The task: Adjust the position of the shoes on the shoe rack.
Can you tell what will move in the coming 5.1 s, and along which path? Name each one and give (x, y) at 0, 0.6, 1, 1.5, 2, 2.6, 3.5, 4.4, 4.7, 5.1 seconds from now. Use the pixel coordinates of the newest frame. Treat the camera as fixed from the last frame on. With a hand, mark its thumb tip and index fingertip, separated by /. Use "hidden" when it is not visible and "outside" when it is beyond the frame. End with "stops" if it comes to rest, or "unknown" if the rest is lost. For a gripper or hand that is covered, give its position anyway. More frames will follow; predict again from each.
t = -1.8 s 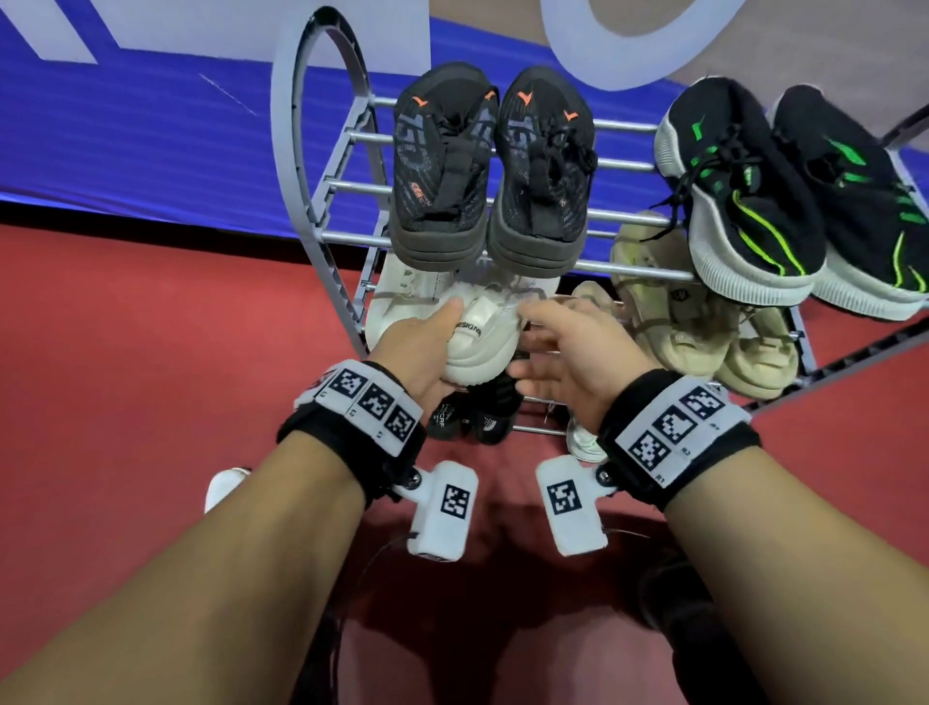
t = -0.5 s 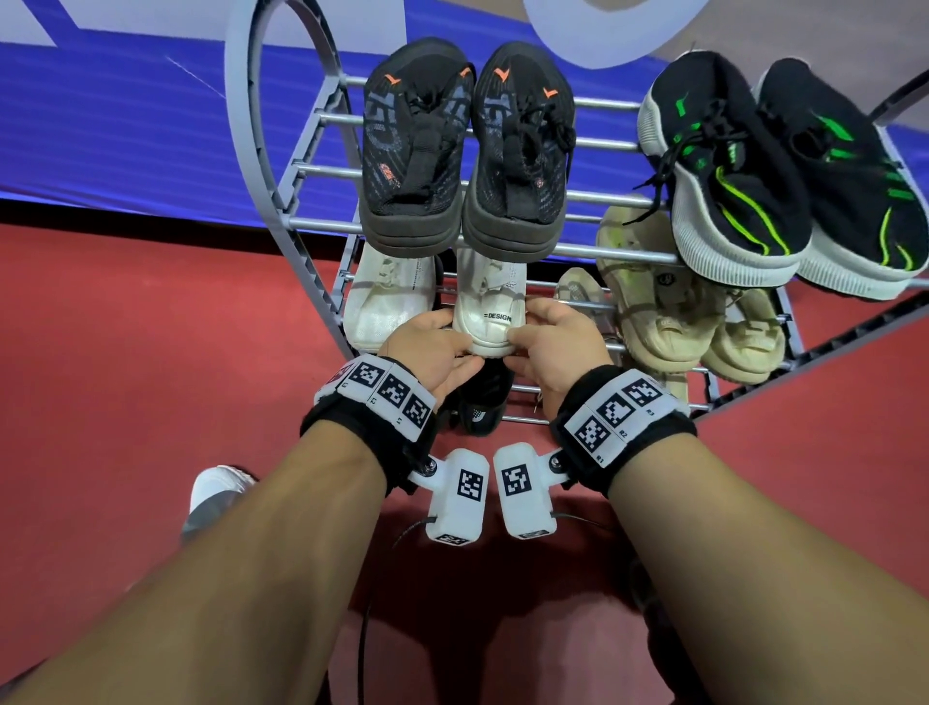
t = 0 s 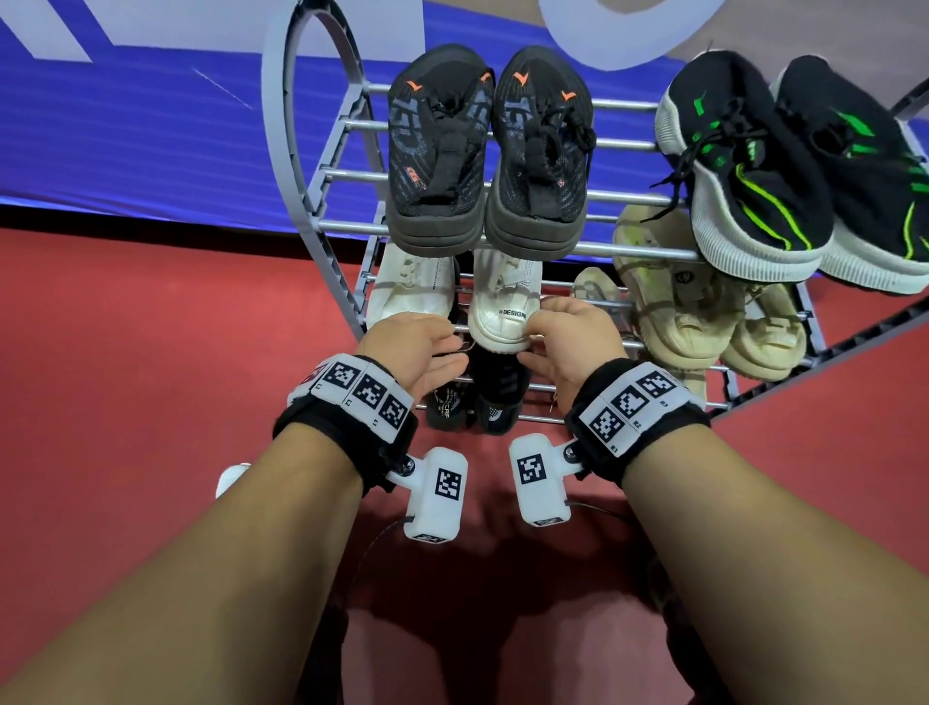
white sneaker: (411, 288) (412, 291) (375, 299) (355, 361) (469, 328) (451, 295) (418, 288) (440, 290) stops
left hand: (452, 328)/(452, 328) (403, 306)/(399, 315) (323, 320)/(317, 301) (228, 349)/(230, 346) (361, 311)/(371, 324) (436, 299)/(425, 275) (437, 322)/(384, 289) (467, 323)/(409, 303) stops
right hand: (523, 331)/(526, 314) (532, 302)/(537, 303) (470, 320)/(467, 343) (458, 321)/(436, 350) (559, 304)/(540, 313) (456, 316)/(466, 305) (492, 336)/(537, 315) (517, 331)/(528, 307) (515, 328)/(526, 296) (513, 324)/(519, 295)

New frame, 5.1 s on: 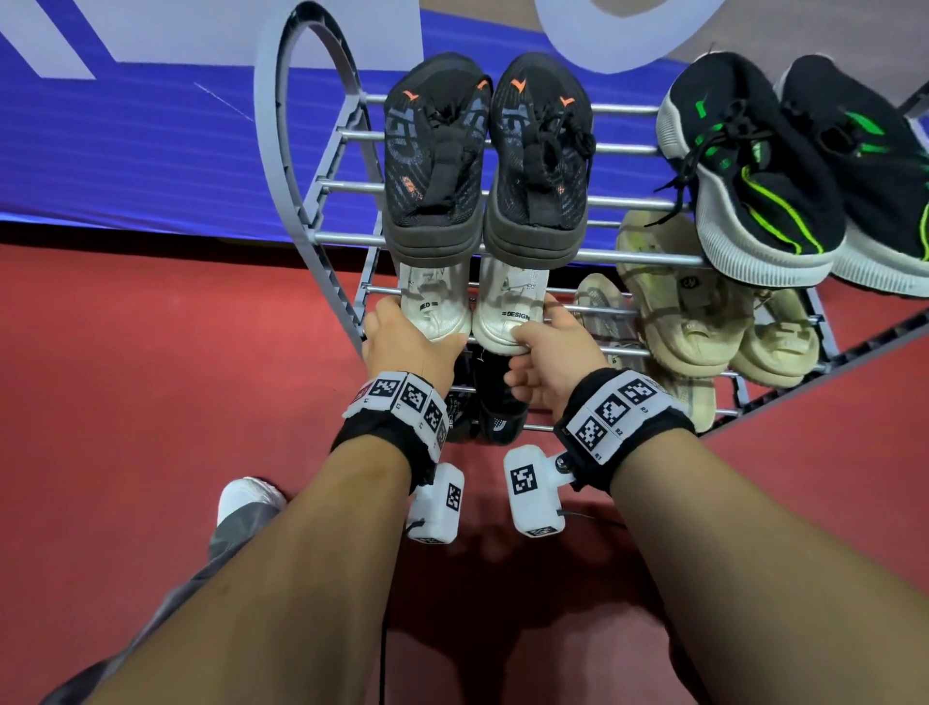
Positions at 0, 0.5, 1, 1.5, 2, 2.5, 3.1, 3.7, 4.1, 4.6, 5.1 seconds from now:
white sneaker: (511, 301) (515, 282) stops
beige sneaker with pink patches: (688, 398) (688, 398) (688, 398) (688, 398) (688, 398) (688, 394) (806, 455) (868, 550) (745, 531) (597, 460) (567, 414)
beige sneaker with pink patches: (607, 320) (607, 320) (607, 320) (607, 320) (607, 320) (607, 320) (607, 320) (607, 320) (607, 320) (607, 320) (615, 360)
left hand: (465, 332)/(406, 312) (496, 393)/(467, 320) (925, 383)/(789, 200) outside/(832, 330) (665, 430)/(634, 407) (633, 419)/(604, 391) (681, 457)/(660, 430) (714, 469)/(692, 450) (686, 520)/(642, 532) (561, 500)/(547, 492) (549, 458)/(538, 463)
right hand: (515, 333)/(521, 304) (581, 407)/(602, 344) outside outside (731, 445)/(742, 454) (689, 417)/(678, 407) (815, 488)/(803, 486) outside (859, 461)/(823, 475) (669, 416)/(653, 430) (635, 396)/(623, 410)

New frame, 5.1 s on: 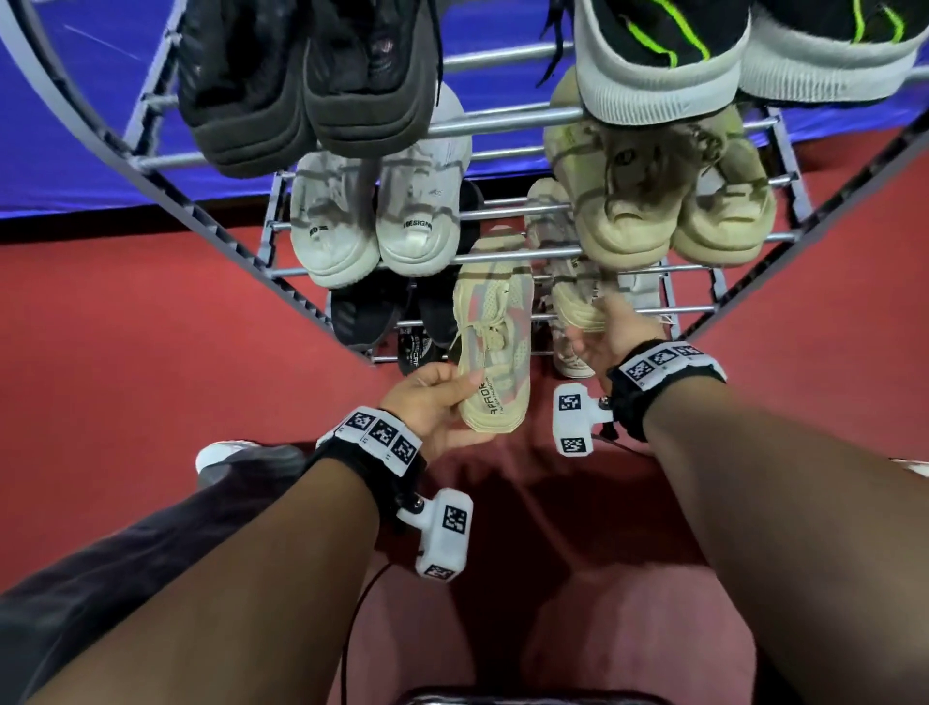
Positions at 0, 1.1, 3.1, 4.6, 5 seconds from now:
beige sneaker with pink patches: (493, 331) (592, 297) (578, 258) stops
beige sneaker with pink patches: (569, 269) (667, 301) (659, 288) stops
left hand: (484, 382)/(473, 388) (596, 324)/(568, 309) (625, 289)/(616, 315) (381, 344)/(381, 352) (403, 326)/(406, 328)
right hand: (590, 304)/(579, 322) (671, 322)/(686, 311) (727, 311)/(717, 322) (474, 331)/(488, 343) (455, 319)/(462, 323)

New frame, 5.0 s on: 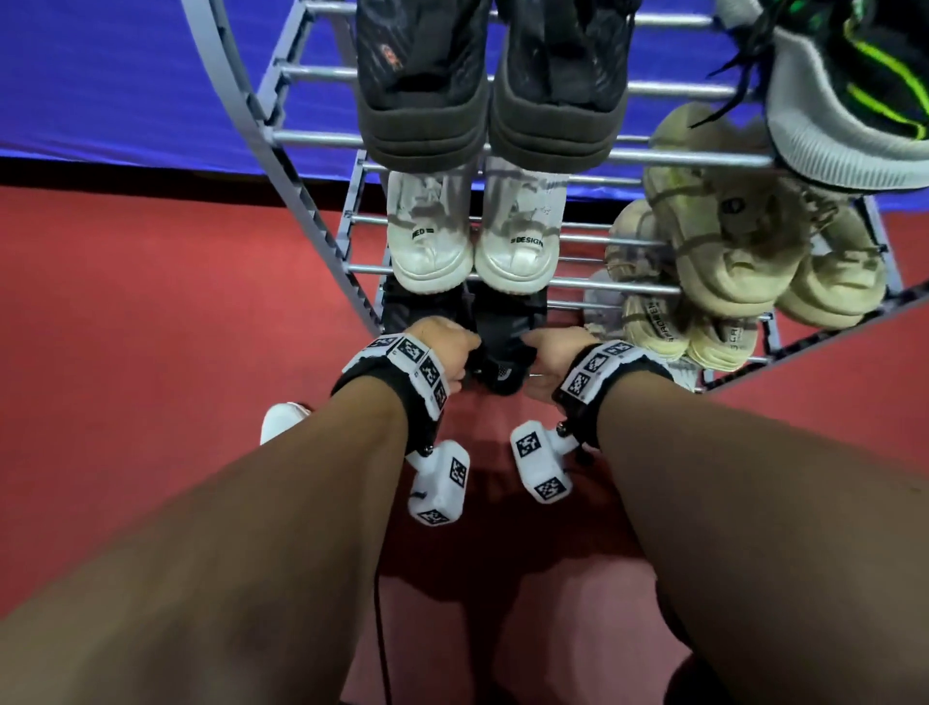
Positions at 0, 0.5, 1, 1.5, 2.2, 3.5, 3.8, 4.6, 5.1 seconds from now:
black shoe with red heel tab: (507, 331) (541, 333) (645, 429) (635, 461) (570, 493) (517, 351) (513, 330) (517, 324) (517, 324)
black shoe with red heel tab: (424, 308) (424, 308) (424, 308) (424, 308) (424, 308) (424, 308) (422, 317) (415, 319) (391, 418)
left hand: (476, 341)/(479, 344) (469, 347)/(473, 349) (511, 392)/(509, 393) (551, 443)/(538, 464) (494, 522)/(493, 516) (479, 342)/(475, 359) (413, 329)/(419, 354) (403, 356)/(404, 353) (327, 454)/(340, 445)
right hand: (519, 338)/(520, 342) (561, 365)/(545, 355) (731, 427)/(729, 430) (759, 342)/(724, 358) (617, 404)/(630, 419) (530, 372)/(529, 366) (527, 342)/(537, 326) (539, 336)/(533, 356) (616, 365)/(603, 392)

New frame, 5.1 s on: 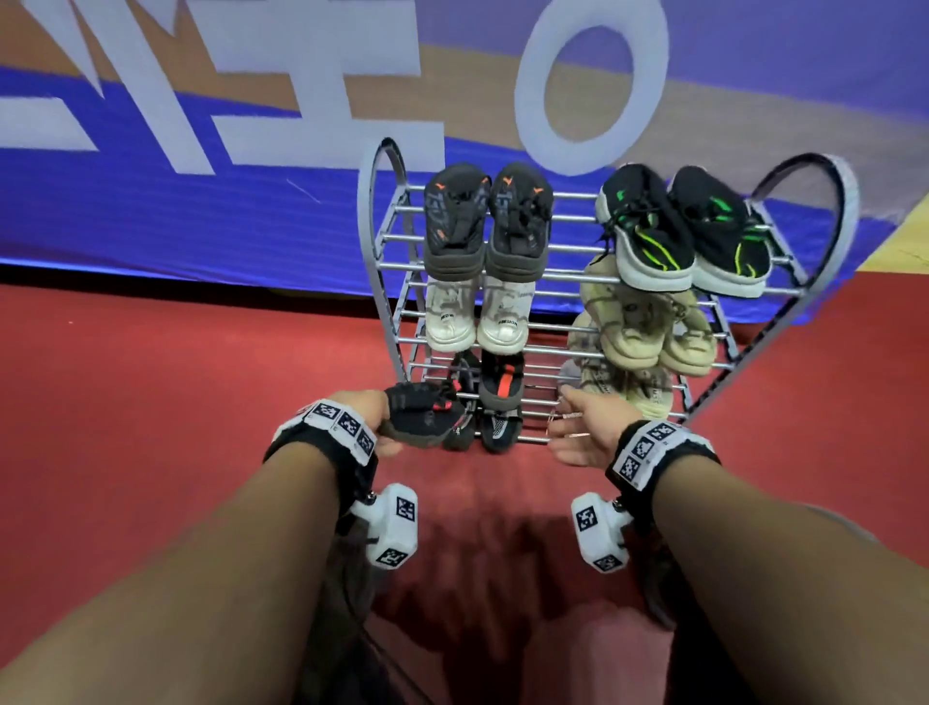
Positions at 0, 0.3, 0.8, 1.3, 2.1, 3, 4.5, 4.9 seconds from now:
black shoe with red heel tab: (428, 408) (491, 439) (521, 441) (510, 448) (455, 392) (450, 388) stops
black shoe with white pattern: (462, 424) (462, 424) (462, 424) (462, 424) (462, 424) (462, 424) (462, 424) (474, 386)
left hand: (393, 424)/(400, 421) (411, 420)/(419, 416) (430, 396)/(433, 394) (424, 398)/(420, 402) (468, 412)/(463, 438) (443, 405)/(430, 401) (456, 422)/(456, 431) (465, 419)/(467, 425)
right hand: (558, 388)/(555, 409) (592, 396)/(594, 426) (604, 426)/(607, 443) (592, 471)/(603, 476) (466, 422)/(466, 429) (506, 394)/(505, 406) (535, 440)/(528, 445) (515, 446)/(512, 447)

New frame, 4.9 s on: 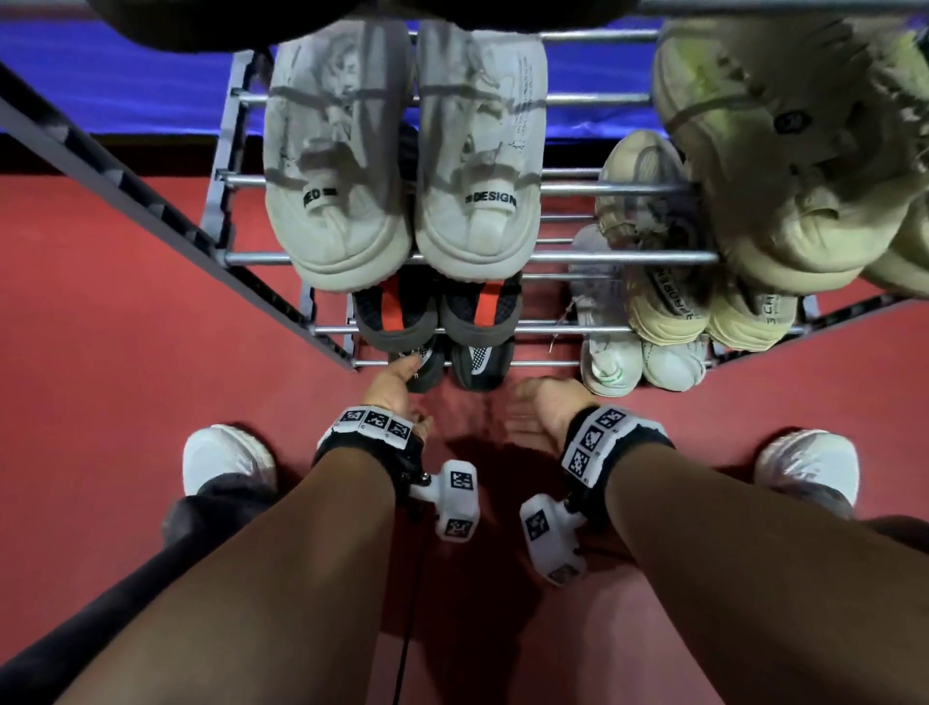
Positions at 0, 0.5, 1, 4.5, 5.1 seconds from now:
black shoe with white pattern: (418, 365) (395, 374) (377, 375) (370, 396) (374, 375)
left hand: (423, 357)/(429, 360) (409, 384)/(420, 371) (415, 383)/(423, 386) (400, 379)/(405, 379) (414, 386)/(388, 358)
right hand: (509, 398)/(504, 400) (487, 390)/(480, 396) (499, 375)/(498, 366) (482, 351)/(490, 358) (474, 373)/(492, 345)

